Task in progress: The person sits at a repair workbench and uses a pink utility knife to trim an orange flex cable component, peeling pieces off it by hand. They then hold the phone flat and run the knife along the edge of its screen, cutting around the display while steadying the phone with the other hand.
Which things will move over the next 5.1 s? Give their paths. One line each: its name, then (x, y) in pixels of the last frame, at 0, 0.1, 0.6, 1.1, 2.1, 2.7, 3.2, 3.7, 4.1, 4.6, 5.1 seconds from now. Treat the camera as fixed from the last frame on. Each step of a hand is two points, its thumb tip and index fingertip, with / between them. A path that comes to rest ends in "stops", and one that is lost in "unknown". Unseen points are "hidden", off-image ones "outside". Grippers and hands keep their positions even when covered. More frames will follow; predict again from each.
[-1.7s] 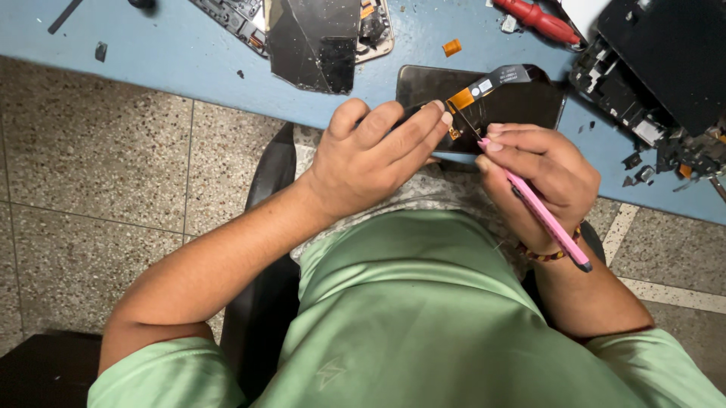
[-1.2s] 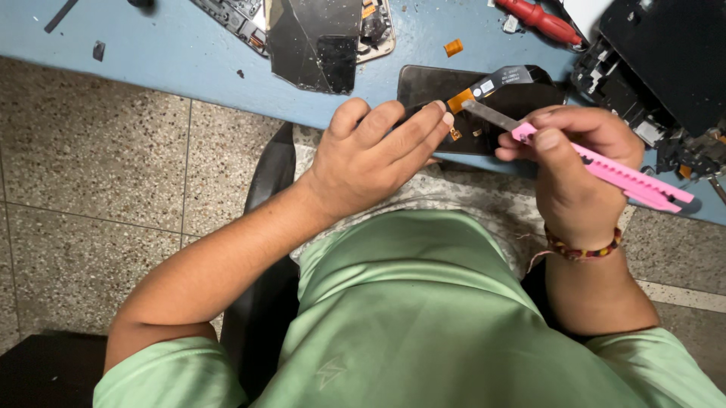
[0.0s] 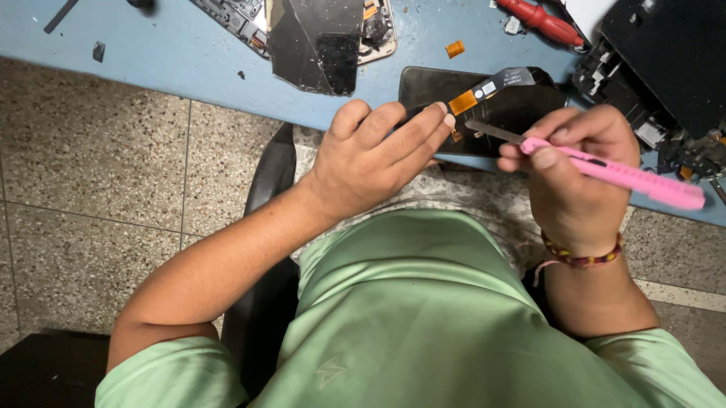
pink utility knife: (592, 167) (581, 180) (537, 196) (535, 191) hidden hidden (552, 188) (549, 192) (559, 184) (568, 181) (557, 187)
orange flex cable: (458, 104) (458, 104) (461, 102) (460, 99) (445, 96) (435, 130) (452, 171) (460, 172) (457, 162) (462, 154) (467, 158)
left hand: (420, 141)/(438, 121) (419, 141)/(439, 120) (422, 140)/(440, 119) (422, 141)/(440, 119) (420, 159)/(430, 114) (403, 160)/(423, 139) (419, 188)/(443, 195) (420, 191)/(442, 188) (446, 192)/(451, 177) (454, 172)/(448, 129) (461, 173)/(457, 156)
right hand: (539, 146)/(558, 143) (519, 152)/(546, 144) (481, 160)/(499, 160) (481, 150)/(500, 156) outside outside/(535, 389) (466, 186)/(480, 146) (463, 189)/(465, 154) (481, 169)/(474, 143) (479, 165)/(484, 148) (484, 158)/(482, 149)

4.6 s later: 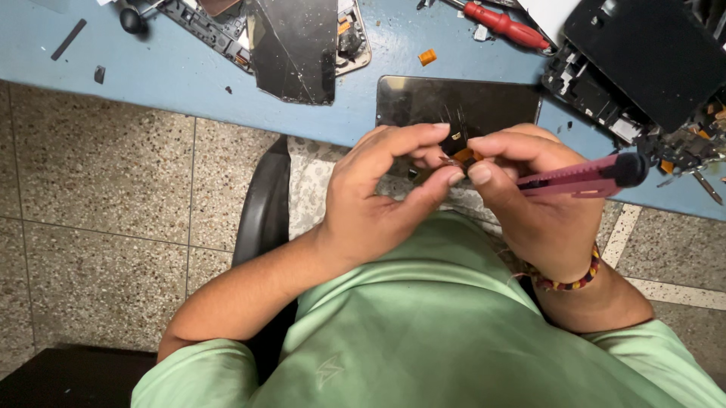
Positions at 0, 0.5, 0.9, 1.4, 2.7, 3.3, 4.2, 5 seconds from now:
pink utility knife: (564, 181) (554, 188) (552, 182) (544, 177) (546, 157) (604, 144) (549, 177) (548, 153)
orange flex cable: (457, 159) (463, 163) (464, 162) (462, 163) (451, 164) (453, 167) (455, 177) (456, 171)
left hand: (450, 177)/(441, 135) (457, 177)/(452, 161) (457, 177)/(445, 167) (454, 178)/(456, 157) (450, 172)/(448, 160) (447, 170)/(450, 166) (459, 188)/(457, 178) (456, 177)/(456, 173)
right hand: (476, 169)/(480, 152) (480, 162)/(477, 153) (480, 160)/(482, 156) (478, 161)/(476, 165) (477, 159)/(468, 155) (585, 132)/(516, 153) (479, 173)/(481, 174) (483, 172)/(482, 166)

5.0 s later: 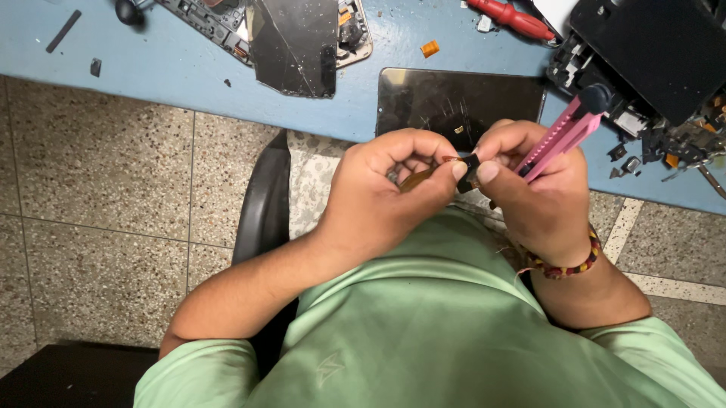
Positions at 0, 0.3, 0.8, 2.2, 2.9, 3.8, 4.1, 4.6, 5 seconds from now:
pink utility knife: (549, 147) (552, 151) (555, 154) (546, 150) (538, 150) (592, 129) (608, 112) (600, 112) (601, 116)
orange flex cable: (456, 165) (456, 167) (455, 170) (445, 164) (445, 165) (415, 139) (416, 140) (427, 160) (430, 164)
left hand: (457, 172)/(457, 168) (461, 175)/(455, 170) (458, 180)/(456, 173) (447, 172)/(445, 162) (446, 175)/(444, 162) (424, 143)/(421, 138) (424, 149)/(429, 139) (439, 173)/(448, 145) (440, 176)/(441, 157)
right hand: (484, 166)/(483, 161) (482, 168)/(485, 168) (476, 173)/(481, 168) (467, 163)/(467, 163) (464, 167)/(466, 164) (598, 113)/(532, 144) (595, 111)/(589, 110) (580, 122)/(600, 96) (575, 125)/(592, 99)

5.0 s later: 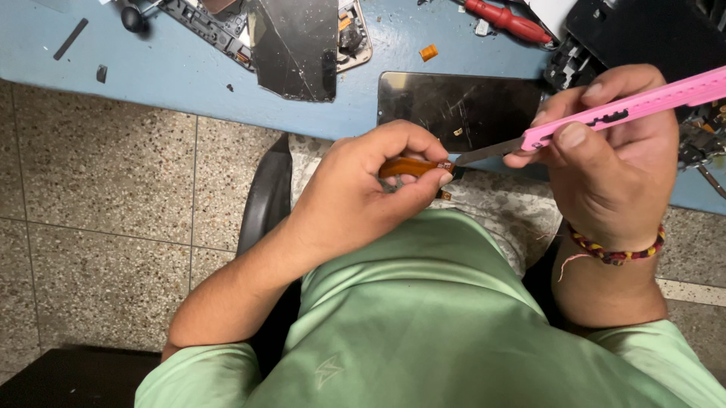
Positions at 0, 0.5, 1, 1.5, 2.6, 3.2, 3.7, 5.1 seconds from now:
pink utility knife: (601, 118) (601, 118) (588, 116) (574, 122) (551, 142) (564, 140) (513, 148) (581, 103)
orange flex cable: (431, 167) (431, 167) (428, 176) (429, 176) hidden (423, 214) (453, 160) (440, 139)
left hand: (441, 178)/(442, 160) (445, 180)/(447, 155) (441, 188)/(452, 164) (442, 189)/(454, 164) (377, 182)/(389, 154) (401, 219)/(433, 201) (446, 163)/(465, 146) (448, 149)/(452, 131)
right hand: (576, 127)/(593, 102) (551, 136)/(572, 111) (523, 145)/(541, 126) (505, 154)/(521, 138) (489, 174)/(500, 158) (503, 174)/(509, 155) (480, 172)/(477, 148) (544, 119)/(509, 133)

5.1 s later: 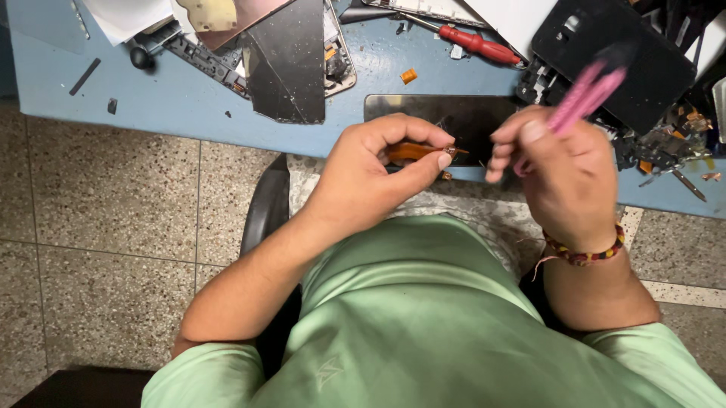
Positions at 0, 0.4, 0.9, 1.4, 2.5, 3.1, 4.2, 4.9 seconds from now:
pink utility knife: (567, 113) (519, 146) (517, 146) (524, 146) (533, 153) (524, 142) (523, 132) (521, 134)
orange flex cable: (433, 152) (442, 160) (442, 161) (442, 160) (445, 168) (438, 157) (441, 156) (444, 156)
left hand: (442, 161)/(445, 144) (450, 174)/(450, 154) (449, 168)/(449, 151) (447, 166)/(448, 151) (452, 172)/(454, 159) (449, 165)/(448, 137) (434, 157)/(440, 145) (422, 161)/(435, 151)
right hand: (533, 129)/(500, 144) (465, 165)/(466, 157) (465, 162)/(469, 156) (469, 167)/(470, 162) (472, 169)/(471, 167) (470, 159)/(467, 156) (479, 154)/(469, 150) (473, 154)/(465, 153)

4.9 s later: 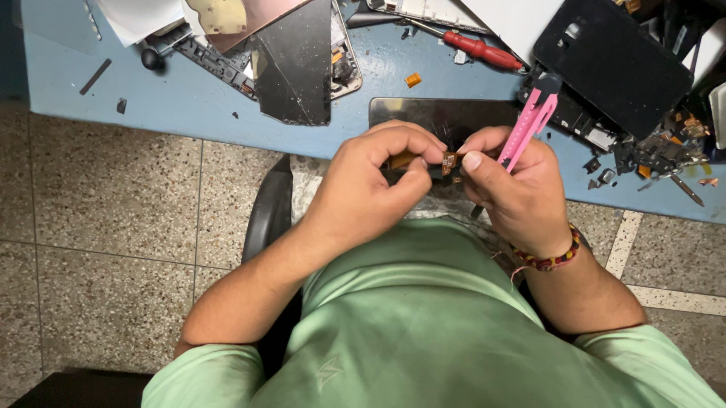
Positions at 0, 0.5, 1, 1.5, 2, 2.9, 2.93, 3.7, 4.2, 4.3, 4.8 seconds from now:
pink utility knife: (521, 139) (518, 140) (577, 117) (592, 121) (584, 133) (534, 145) (534, 145) (514, 168) (525, 177) (528, 177) (566, 173)
orange flex cable: (445, 161) (440, 158) (422, 156) (423, 164) (425, 173) (431, 187) (431, 187) (429, 207) (429, 209) (429, 208) (437, 206)
left hand: (423, 166)/(436, 156) (445, 170)/(442, 164) (440, 170)/(433, 166) (439, 174)/(434, 169) (442, 182)/(440, 154) (439, 200)/(452, 163) (439, 201)/(452, 162) (432, 216)/(433, 207) (430, 220)/(432, 211) (430, 220)/(432, 211) (432, 213)/(432, 204)
right hand: (473, 159)/(465, 158) (472, 161)/(463, 160) (624, 103)/(551, 131) (558, 124)/(566, 116) (521, 150)/(541, 137) (461, 205)/(475, 170) (461, 205)/(476, 170) (451, 218)/(455, 196) (456, 217)/(466, 199) (456, 217)/(468, 201) (477, 210)/(495, 194)

